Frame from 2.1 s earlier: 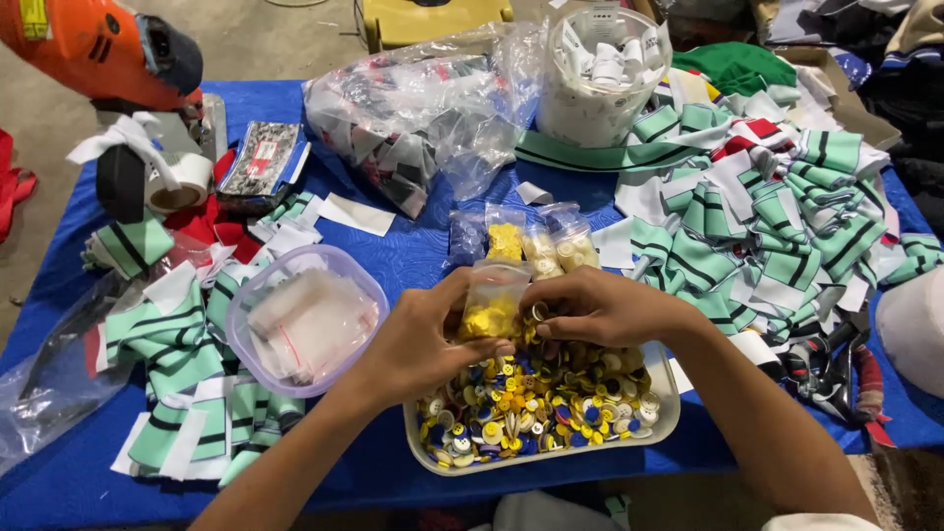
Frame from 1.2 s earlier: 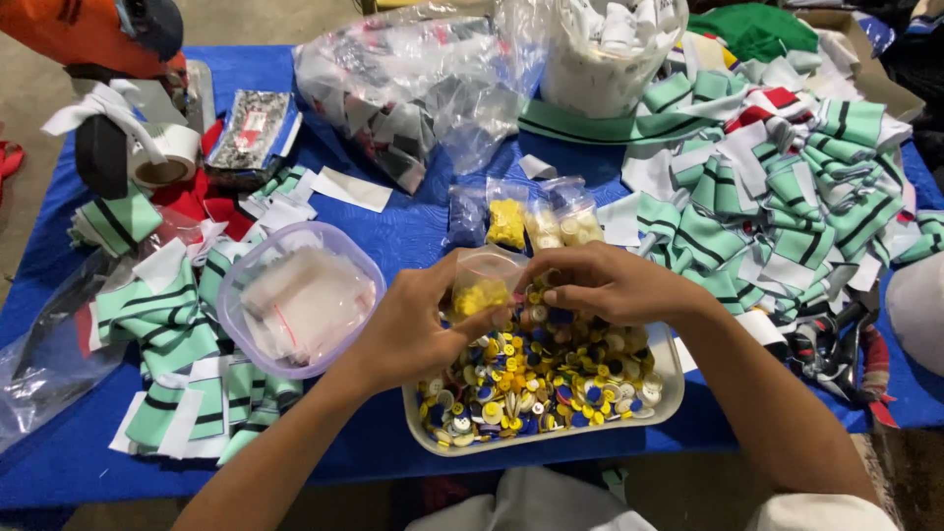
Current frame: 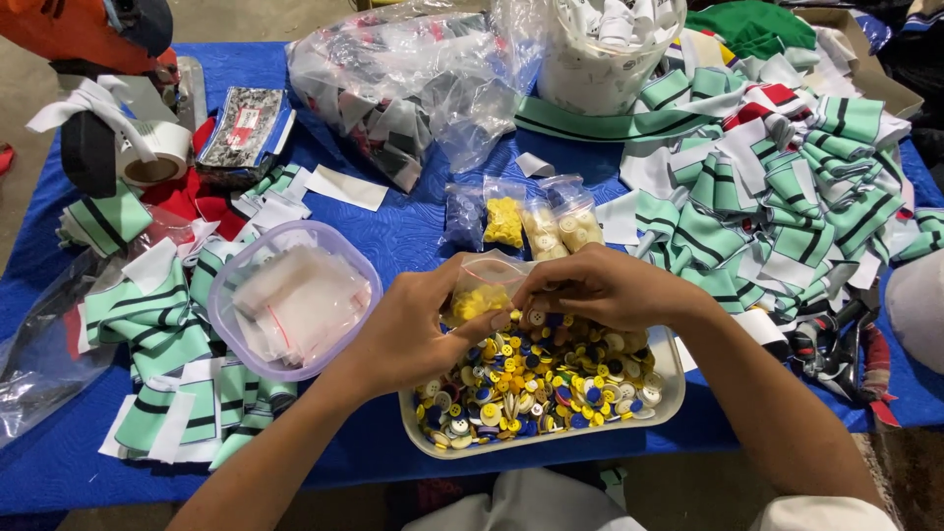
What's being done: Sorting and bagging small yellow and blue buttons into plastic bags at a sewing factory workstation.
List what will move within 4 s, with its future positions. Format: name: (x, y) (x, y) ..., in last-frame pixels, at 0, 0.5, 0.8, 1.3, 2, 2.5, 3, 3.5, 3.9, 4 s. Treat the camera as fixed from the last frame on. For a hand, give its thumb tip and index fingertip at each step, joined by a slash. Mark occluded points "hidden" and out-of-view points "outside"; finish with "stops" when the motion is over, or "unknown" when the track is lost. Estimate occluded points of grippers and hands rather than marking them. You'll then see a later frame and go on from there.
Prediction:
small clear zip bag of yellow buttons: (484, 291) (483, 292) (483, 292) (484, 293) (491, 301) (496, 309) (501, 315) (501, 314) (490, 298) (491, 298)
left hand: (507, 320)/(505, 275) (505, 322)/(506, 278) (503, 321)/(504, 276) (506, 324)/(507, 278) (505, 328)/(518, 271) (506, 340)/(520, 279) (509, 343)/(521, 289) (506, 341)/(518, 291) (503, 318)/(507, 286) (501, 325)/(511, 279)
right hand: (536, 305)/(514, 309) (538, 286)/(510, 294) (540, 316)/(517, 314) (531, 288)/(508, 294) (539, 289)/(524, 289) (544, 294)/(523, 288) (539, 307)/(510, 301) (541, 307)/(520, 291) (546, 282)/(524, 285) (545, 290)/(523, 291)

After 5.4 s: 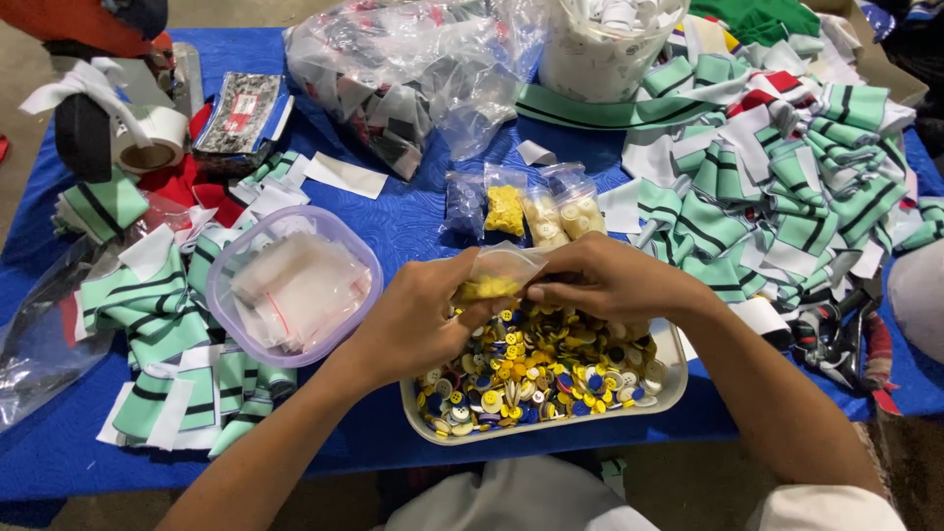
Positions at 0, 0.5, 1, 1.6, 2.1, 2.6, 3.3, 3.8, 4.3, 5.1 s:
small clear zip bag of yellow buttons: (496, 279) (498, 290) (496, 287) (496, 301) (494, 300) (498, 303) (493, 280) (492, 291) (484, 280) (483, 281)
left hand: (499, 307)/(504, 272) (513, 310)/(515, 296) (507, 308)/(517, 273) (521, 321)/(526, 280) (518, 322)/(520, 276) (519, 329)/(522, 275) (505, 318)/(514, 238) (511, 327)/(518, 264) (512, 314)/(511, 246) (501, 307)/(507, 240)
right hand: (537, 297)/(517, 298) (540, 313)/(506, 301) (538, 306)/(519, 308) (536, 309)/(523, 305) (540, 294)/(528, 291) (543, 304)/(529, 293) (531, 298)/(530, 300) (539, 337)/(511, 321) (547, 290)/(512, 297) (546, 293)/(517, 303)

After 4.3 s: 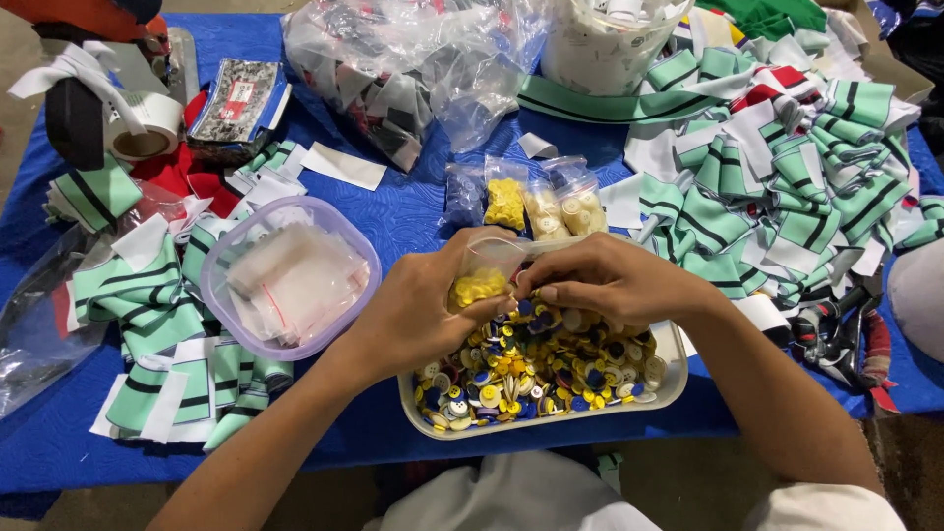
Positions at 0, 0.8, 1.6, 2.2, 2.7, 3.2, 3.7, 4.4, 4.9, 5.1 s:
small clear zip bag of yellow buttons: (484, 274) (482, 274) (485, 270) (486, 279) (494, 288) (493, 284) (496, 290) (499, 308) (494, 273) (490, 278)
left hand: (512, 309)/(512, 239) (501, 301)/(508, 234) (506, 293)/(507, 240) (514, 297)/(503, 270) (511, 312)/(505, 271) (511, 306)/(504, 268) (515, 313)/(512, 271) (504, 326)/(529, 263) (506, 303)/(498, 277) (508, 300)/(499, 274)
right hand: (548, 284)/(512, 291) (546, 287)/(517, 297) (550, 275)/(519, 267) (560, 269)/(533, 257) (549, 268)/(534, 266) (539, 259)/(515, 254) (531, 272)/(508, 267) (552, 240)/(530, 237) (535, 277)/(520, 276) (525, 299)/(505, 291)

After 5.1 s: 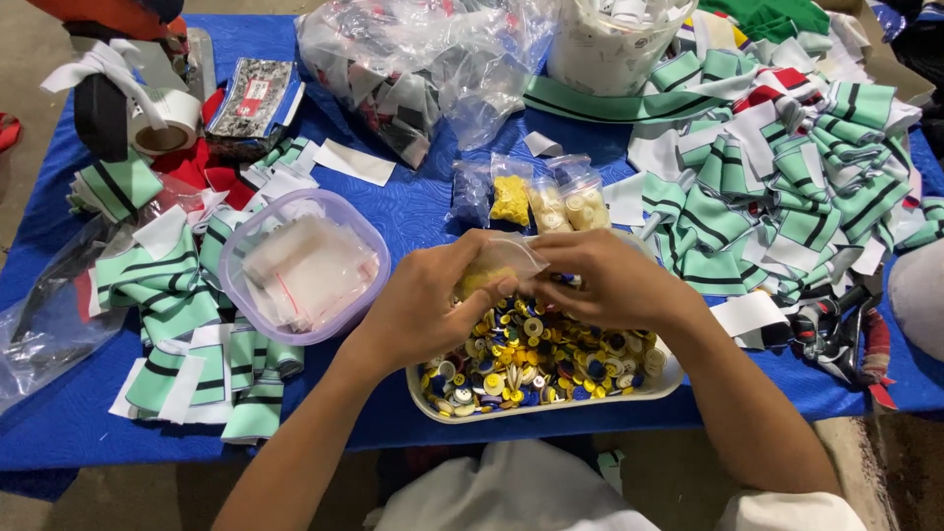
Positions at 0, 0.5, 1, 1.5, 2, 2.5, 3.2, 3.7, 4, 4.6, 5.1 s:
small clear zip bag of yellow buttons: (496, 268) (496, 259) (495, 253) (489, 249) (491, 248) (497, 254) (489, 250) (501, 273) stops
left hand: (512, 289)/(504, 265) (502, 299)/(512, 234) (505, 290)/(506, 236) (500, 279)/(505, 232) (501, 274)/(494, 251) (505, 289)/(505, 239) (501, 280)/(500, 237) (516, 296)/(518, 247) (519, 298)/(522, 252) (516, 306)/(524, 241) (516, 311)/(523, 254)
right hand: (528, 290)/(510, 283) (528, 308)/(509, 296) (539, 284)/(513, 274) (539, 248)/(518, 247) (556, 253)/(522, 245) (542, 277)/(518, 269) (539, 246)/(523, 252) (541, 250)/(530, 244) (540, 256)/(526, 251) (540, 263)/(535, 262) (547, 264)/(538, 264)

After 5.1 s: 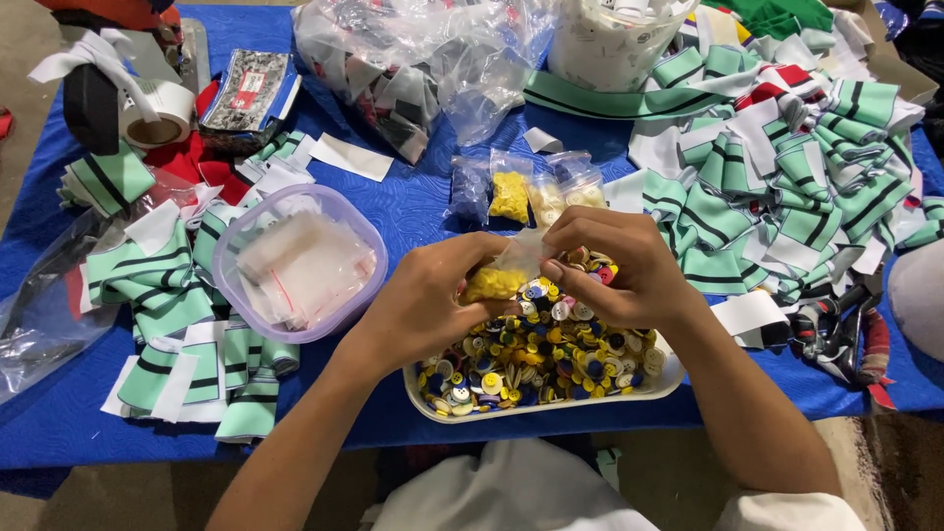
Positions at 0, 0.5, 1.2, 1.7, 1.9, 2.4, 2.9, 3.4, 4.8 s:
small clear zip bag of yellow buttons: (503, 270) (503, 272) (504, 267) (504, 269) (505, 267) (505, 264) (503, 261) (512, 262) (494, 250)
left hand: (515, 310)/(522, 252) (513, 306)/(519, 256) (510, 299)/(513, 264) (514, 307)/(517, 261) (514, 301)/(513, 269) (513, 298)/(516, 255) (500, 290)/(511, 241) (512, 298)/(520, 250) (511, 286)/(511, 247)
right hand: (547, 263)/(538, 262) (547, 263)/(535, 262) (545, 264)/(525, 255) (548, 253)/(529, 248) (545, 254)/(523, 248) (552, 245)/(532, 231) (542, 267)/(524, 243) (548, 252)/(542, 246) outside

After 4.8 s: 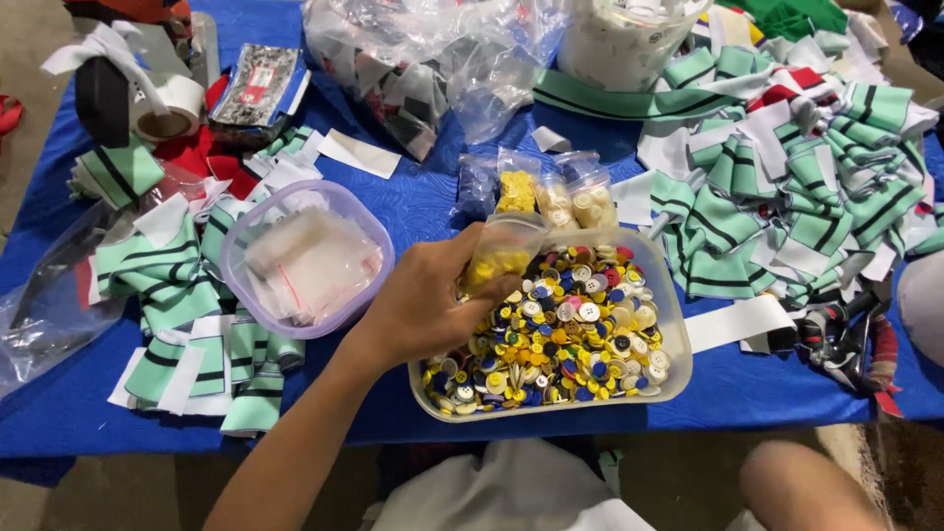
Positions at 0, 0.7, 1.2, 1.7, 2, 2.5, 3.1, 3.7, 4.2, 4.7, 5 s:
small clear zip bag of yellow buttons: (501, 252) (484, 250) (483, 269) (485, 273) (488, 273) (489, 273) (491, 275) (492, 282) (500, 268) (489, 260) (489, 260)
left hand: (518, 288)/(518, 249) (503, 273)/(498, 216) (518, 287)/(512, 244) (517, 291)/(517, 247) (518, 293)/(517, 250) (519, 295)/(518, 251) (519, 296)/(519, 254) (521, 310)/(523, 260) (510, 304)/(516, 247) (512, 294)/(512, 232) (507, 291)/(509, 228)
right hand: outside (615, 290)/(605, 286) (535, 287)/(525, 286) (542, 288)/(530, 292) (543, 305)/(529, 303) (546, 311)/(519, 289) (546, 266)/(527, 262) (540, 288)/(524, 283) (550, 258)/(536, 249) (533, 294)/(517, 289) (519, 346)/(498, 304)

